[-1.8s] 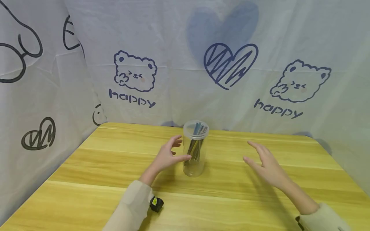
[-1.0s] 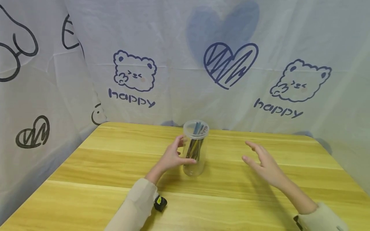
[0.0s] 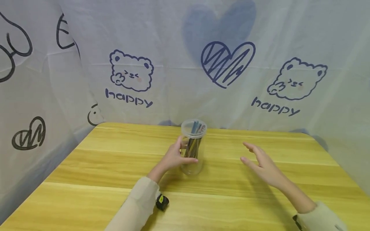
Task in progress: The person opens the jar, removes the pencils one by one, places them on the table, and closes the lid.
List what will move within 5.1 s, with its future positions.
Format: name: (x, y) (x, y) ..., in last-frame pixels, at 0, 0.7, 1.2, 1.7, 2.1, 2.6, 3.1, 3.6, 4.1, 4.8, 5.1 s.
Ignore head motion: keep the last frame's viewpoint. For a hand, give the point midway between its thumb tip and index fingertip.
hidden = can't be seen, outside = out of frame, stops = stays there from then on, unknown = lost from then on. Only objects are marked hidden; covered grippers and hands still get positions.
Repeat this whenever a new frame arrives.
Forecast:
clear plastic pencil jar: (193, 151) (194, 147) (195, 149) (199, 150) (201, 151) (202, 152) (200, 150) stops
translucent round lid: (194, 128) (203, 129) (206, 131) (211, 134) (217, 137) (217, 137) (216, 136) stops
left hand: (191, 144) (193, 146) (194, 147) (198, 149) (201, 150) (200, 153) stops
right hand: (238, 148) (233, 144) (223, 136) (211, 127) (208, 131) (208, 134) (205, 135) (203, 136) (206, 131) (208, 136) (205, 137)

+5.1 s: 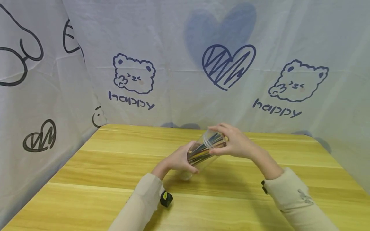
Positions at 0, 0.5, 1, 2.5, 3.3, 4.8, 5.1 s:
clear plastic pencil jar: (200, 153) (200, 152) (200, 153) (200, 153) (201, 153) (190, 153) (188, 154)
translucent round lid: (214, 139) (213, 138) (215, 139) (214, 139) (215, 141) (229, 142) (230, 143)
left hand: (199, 155) (198, 154) (199, 155) (199, 155) (199, 156) (189, 152) (187, 152)
right hand: (206, 139) (206, 132) (206, 136) (205, 136) (207, 141) (220, 140) (222, 142)

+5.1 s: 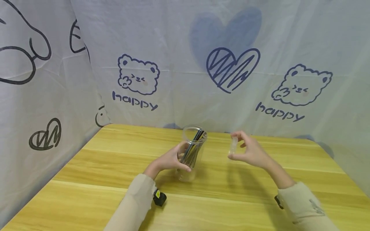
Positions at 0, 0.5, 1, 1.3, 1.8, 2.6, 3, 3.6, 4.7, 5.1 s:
translucent round lid: (234, 146) (227, 152) (223, 155) (223, 154) (224, 156) (227, 156) (226, 156) stops
left hand: (190, 154) (189, 155) (186, 154) (186, 153) (185, 155) (186, 155) (186, 155) (183, 142) (182, 131) (182, 131)
right hand: (226, 144) (224, 149) (224, 156) (224, 158) (225, 160) (229, 161) (227, 159) (227, 153) (226, 150) (221, 144)

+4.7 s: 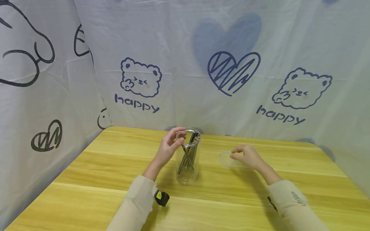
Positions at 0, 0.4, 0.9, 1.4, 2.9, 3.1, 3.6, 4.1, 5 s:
black pencil with eraser: hidden hidden hidden hidden hidden hidden (192, 149) (196, 141) (219, 115)
right hand: (227, 152) (222, 146) (208, 137) (197, 135) (194, 139) (194, 137) (196, 128) (202, 122) (223, 105)

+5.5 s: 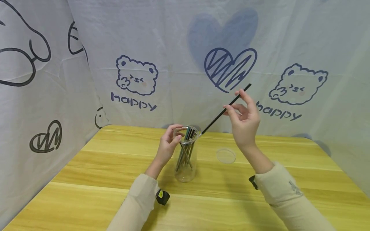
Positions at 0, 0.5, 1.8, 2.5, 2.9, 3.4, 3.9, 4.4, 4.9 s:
black pencil with eraser: (224, 111) (218, 129) (203, 169) (200, 180) (198, 185) (198, 187) stops
right hand: (229, 99) (222, 114) (203, 147) (199, 159) (197, 164) (196, 166) (196, 167) (198, 160) (199, 147)

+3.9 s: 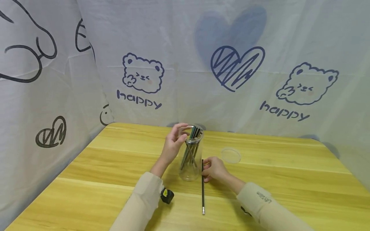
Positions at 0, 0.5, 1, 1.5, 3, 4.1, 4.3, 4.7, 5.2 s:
right hand: (201, 166) (203, 159) (205, 146) (207, 134) (194, 138) stops

